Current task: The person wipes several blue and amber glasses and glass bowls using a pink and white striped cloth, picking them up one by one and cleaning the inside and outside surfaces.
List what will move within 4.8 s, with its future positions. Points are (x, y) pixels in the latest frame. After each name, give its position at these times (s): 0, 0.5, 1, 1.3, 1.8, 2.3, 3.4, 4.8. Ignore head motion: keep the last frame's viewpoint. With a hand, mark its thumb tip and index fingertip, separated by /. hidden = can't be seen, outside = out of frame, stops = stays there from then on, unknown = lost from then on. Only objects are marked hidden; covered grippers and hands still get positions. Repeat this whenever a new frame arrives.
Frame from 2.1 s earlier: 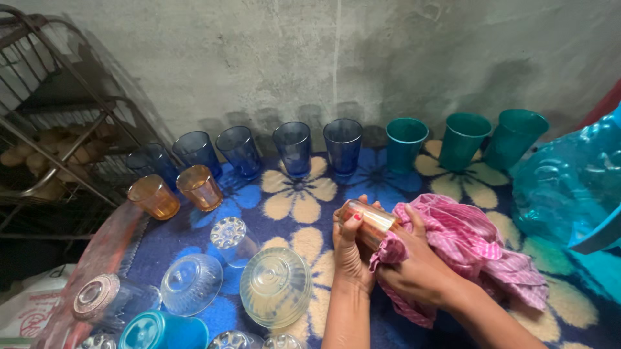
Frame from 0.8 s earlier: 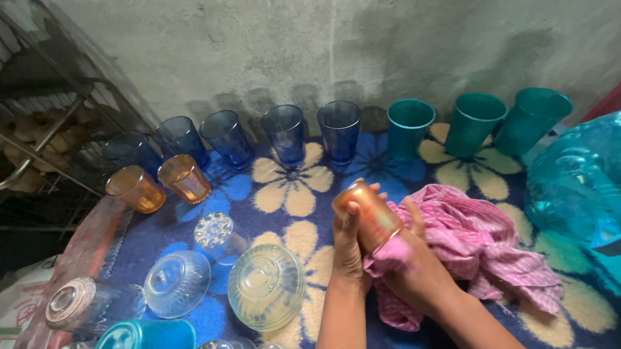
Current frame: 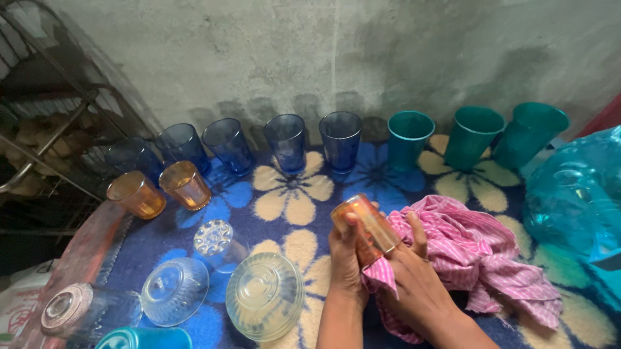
amber glass: (367, 228) (369, 227) (368, 229) (364, 225) (366, 229) (362, 228) (351, 235) (373, 228)
pink and white striped cloth: (464, 250) (461, 255) (462, 251) (455, 253) (463, 256) (460, 252) (450, 250) (473, 258)
left hand: (346, 216)/(364, 204) (358, 220)/(368, 201) (353, 213)/(364, 207) (342, 217)/(362, 199) (351, 217)/(365, 206) (340, 220)/(359, 198) (336, 229)/(352, 205) (383, 229)/(368, 201)
right hand: (370, 268)/(354, 234) (387, 250)/(366, 232) (374, 271)/(356, 259) (385, 261)/(367, 232) (368, 274)/(349, 253) (376, 267)/(366, 235) (362, 287)/(366, 273) (393, 254)/(395, 224)

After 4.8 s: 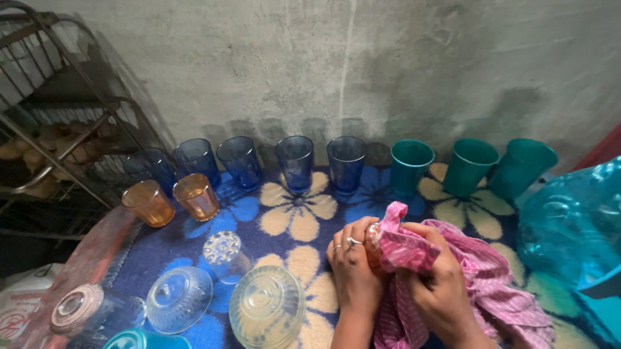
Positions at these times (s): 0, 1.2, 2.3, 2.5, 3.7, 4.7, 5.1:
pink and white striped cloth: (468, 275) (438, 292) (450, 291) (454, 291) (437, 298) (430, 294) (439, 294)
right hand: (395, 270)/(397, 242) (408, 247)/(408, 234) (392, 249)/(383, 235) (378, 260)/(379, 252) (386, 253)/(378, 246) (393, 255)/(388, 247) (385, 265)/(385, 261)

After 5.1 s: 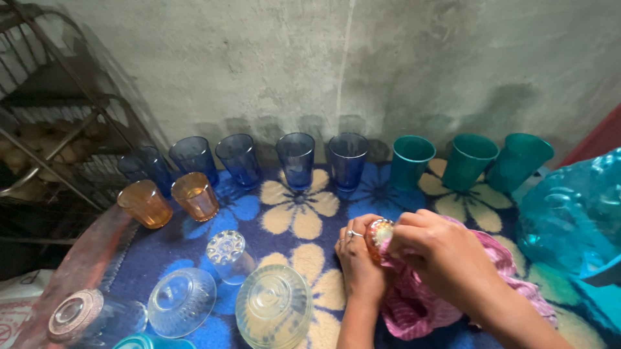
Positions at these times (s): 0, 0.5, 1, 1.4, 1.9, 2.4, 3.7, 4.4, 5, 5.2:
left hand: (395, 243)/(377, 219) (392, 239)/(374, 218) (389, 236)/(375, 216) (386, 236)/(375, 219) (391, 238)/(376, 221) (390, 234)/(370, 221) (392, 236)/(369, 222) (380, 228)/(369, 220) (392, 237)/(371, 220) (398, 242)/(374, 220)
right hand: (396, 254)/(397, 250) (384, 235)/(380, 229) (380, 230)/(379, 226) (388, 249)/(386, 237) (394, 248)/(390, 241) (389, 242)/(385, 236) (387, 245)/(383, 238) (380, 224)/(381, 222) (384, 241)/(383, 237) (396, 237)/(392, 230)

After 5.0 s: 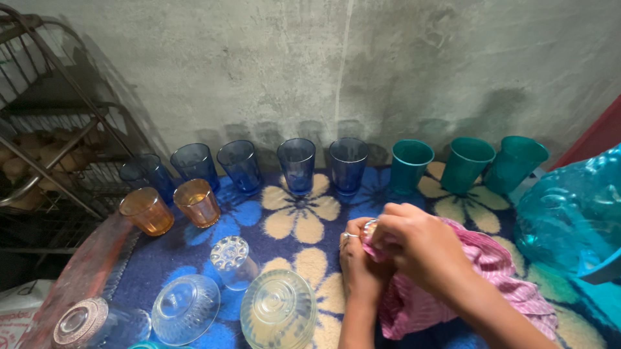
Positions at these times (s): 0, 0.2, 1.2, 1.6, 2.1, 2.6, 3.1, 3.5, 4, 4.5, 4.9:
amber glass: (374, 238) (381, 238) (378, 241) (374, 242) (372, 242) (367, 236) (352, 242) (363, 236) (364, 234) (377, 233) (369, 231)
pink and white striped cloth: (458, 279) (443, 279) (449, 282) (453, 278) (456, 278) (460, 273) (466, 261) (458, 264) (459, 264) (464, 267) (462, 262)
left hand: (392, 238)/(371, 222) (399, 243)/(375, 222) (394, 239)/(371, 223) (389, 235)/(370, 221) (385, 237)/(367, 220) (398, 241)/(365, 220) (315, 235)/(340, 220) (334, 234)/(344, 220) (337, 233)/(348, 226) (363, 225)/(355, 206) (346, 223)/(354, 216)
right hand: (386, 243)/(384, 238) (397, 238)/(393, 231) (389, 232)/(384, 224) (375, 234)/(374, 229) (380, 231)/(375, 226) (410, 230)/(406, 224) (424, 245)/(429, 218) (402, 250)/(413, 228) (380, 268)/(386, 238) (402, 246)/(392, 234) (389, 270)/(389, 239)

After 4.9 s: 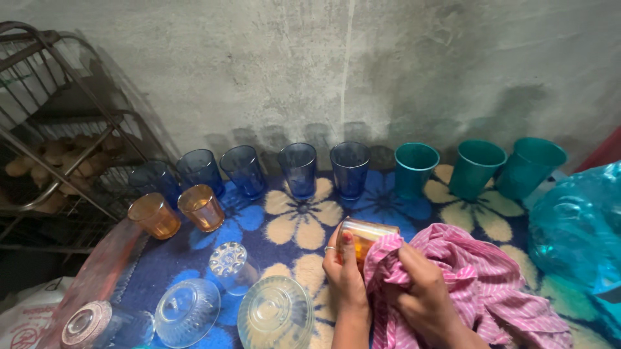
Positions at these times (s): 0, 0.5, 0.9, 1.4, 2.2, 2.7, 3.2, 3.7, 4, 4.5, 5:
amber glass: (368, 243) (373, 244) (381, 244) (374, 234) (375, 236) (378, 236) (389, 238) (372, 240) (380, 242) (371, 240) (371, 241)
left hand: (343, 235)/(354, 226) (355, 237)/(360, 224) (356, 240)/(362, 221) (355, 234)/(362, 219) (359, 236)/(357, 218) (366, 238)/(361, 218) (376, 244)/(359, 219) (357, 235)/(356, 220) (374, 239)/(360, 218) (357, 235)/(353, 219) (356, 235)/(359, 221)
right hand: (388, 286)/(387, 254) (391, 278)/(390, 253) (415, 261)/(406, 247) (390, 276)/(405, 245) (393, 276)/(407, 245) (405, 259)/(401, 245) (422, 247)/(417, 249) (394, 273)/(402, 243) (416, 248)/(407, 244) (396, 270)/(402, 247) (391, 268)/(395, 254)

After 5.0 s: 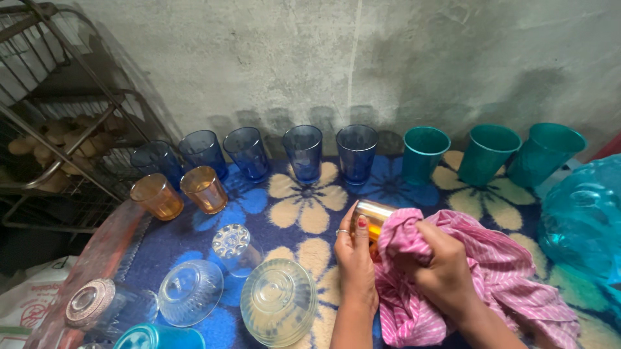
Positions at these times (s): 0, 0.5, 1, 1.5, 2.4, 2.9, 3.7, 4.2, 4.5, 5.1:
amber glass: (376, 224) (397, 225) (385, 223) (377, 225) (392, 220) (378, 217) (377, 223) (371, 219) (378, 218) (385, 227)
left hand: (362, 217)/(364, 204) (378, 223)/(375, 203) (373, 223)/(361, 203) (362, 217)/(366, 207) (384, 222)/(374, 204) (367, 217)/(368, 211) (375, 222)/(365, 205) (369, 218)/(365, 206) (382, 223)/(373, 206) (376, 222)/(377, 210)
right hand: (396, 251)/(400, 237) (434, 231)/(421, 227) (414, 239)/(411, 231) (396, 259)/(409, 229) (426, 233)/(420, 230) (406, 256)/(401, 232) (409, 244)/(403, 227) (395, 259)/(400, 242) (412, 246)/(408, 228) (417, 243)/(412, 232)

